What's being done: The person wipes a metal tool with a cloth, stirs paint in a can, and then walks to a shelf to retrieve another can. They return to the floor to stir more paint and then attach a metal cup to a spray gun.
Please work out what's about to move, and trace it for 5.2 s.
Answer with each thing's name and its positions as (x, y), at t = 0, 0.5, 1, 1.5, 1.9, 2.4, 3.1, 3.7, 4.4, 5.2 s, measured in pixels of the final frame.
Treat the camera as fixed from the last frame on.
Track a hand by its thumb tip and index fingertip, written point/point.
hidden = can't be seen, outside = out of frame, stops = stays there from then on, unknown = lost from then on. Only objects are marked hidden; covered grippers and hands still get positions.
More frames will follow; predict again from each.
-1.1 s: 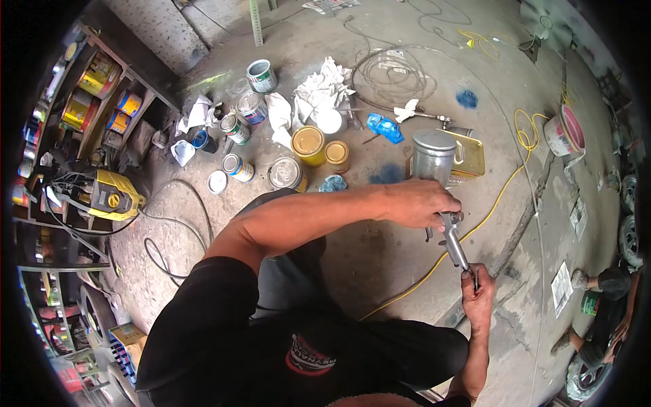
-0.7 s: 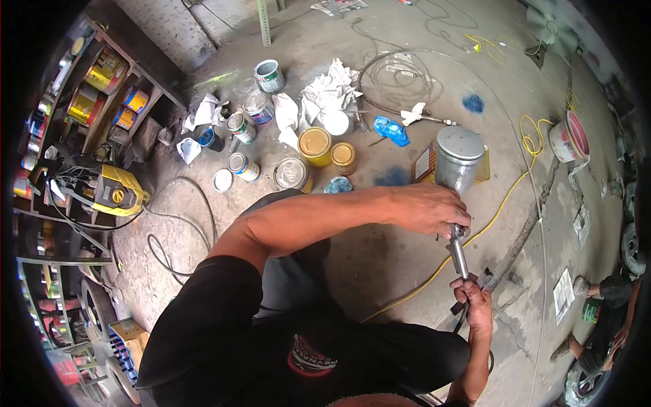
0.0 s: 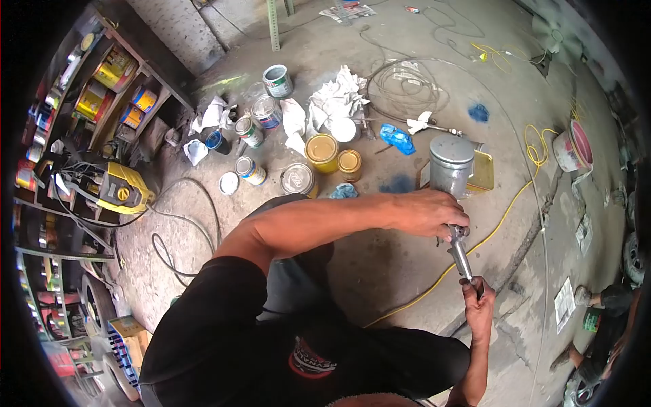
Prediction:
metal spray gun with cup: (451, 195) (453, 198) (460, 195) (464, 196) (441, 156) (433, 200) (435, 218) (435, 222) (431, 220) (428, 248)
black air hose: (463, 324) (463, 322) (463, 323) (462, 325) (474, 310) (490, 300) (494, 295) (525, 271) stops
left hand: (448, 240)/(455, 230) (447, 244)/(454, 232) (448, 245)/(457, 235) (450, 244)/(460, 234) (451, 205)/(457, 192) (431, 242)/(442, 234) (426, 248)/(434, 245) (430, 253)/(437, 251) (433, 250)/(439, 243) (451, 222)/(461, 198)
right hand: (464, 284)/(463, 286) (466, 285)/(463, 287) (468, 286)/(463, 288) (469, 288)/(460, 289) (535, 271)/(517, 267) (555, 246)/(537, 246) (521, 238)/(519, 248) (442, 278)/(447, 269) (432, 266)/(441, 258) (432, 273)/(444, 263)

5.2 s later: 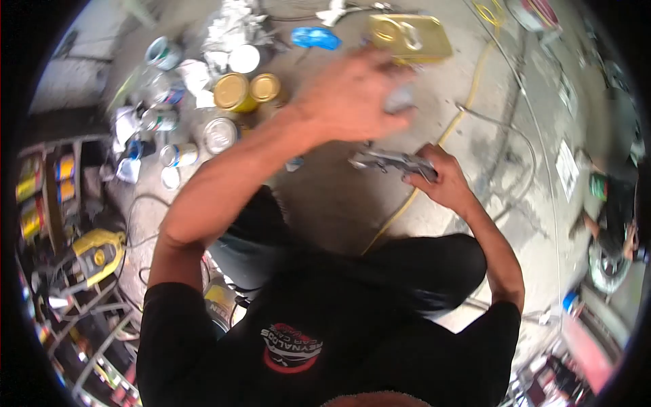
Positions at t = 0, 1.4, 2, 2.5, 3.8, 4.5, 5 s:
metal spray gun with cup: (389, 155) (373, 160) (394, 159) (366, 144) (362, 114) (390, 115) (390, 101)
left hand: (407, 115)/(409, 77) (398, 109)/(399, 73) (434, 146)/(431, 114) (383, 100)/(376, 63) (197, 119)/(180, 102) (235, 141)/(208, 118) (208, 99)/(208, 85)
right hand: (408, 181)/(419, 163) (395, 192)/(396, 164) (401, 187)/(400, 163) (390, 166)/(393, 150) (363, 152)/(371, 141) (384, 150)/(398, 137) (397, 149)/(403, 129)

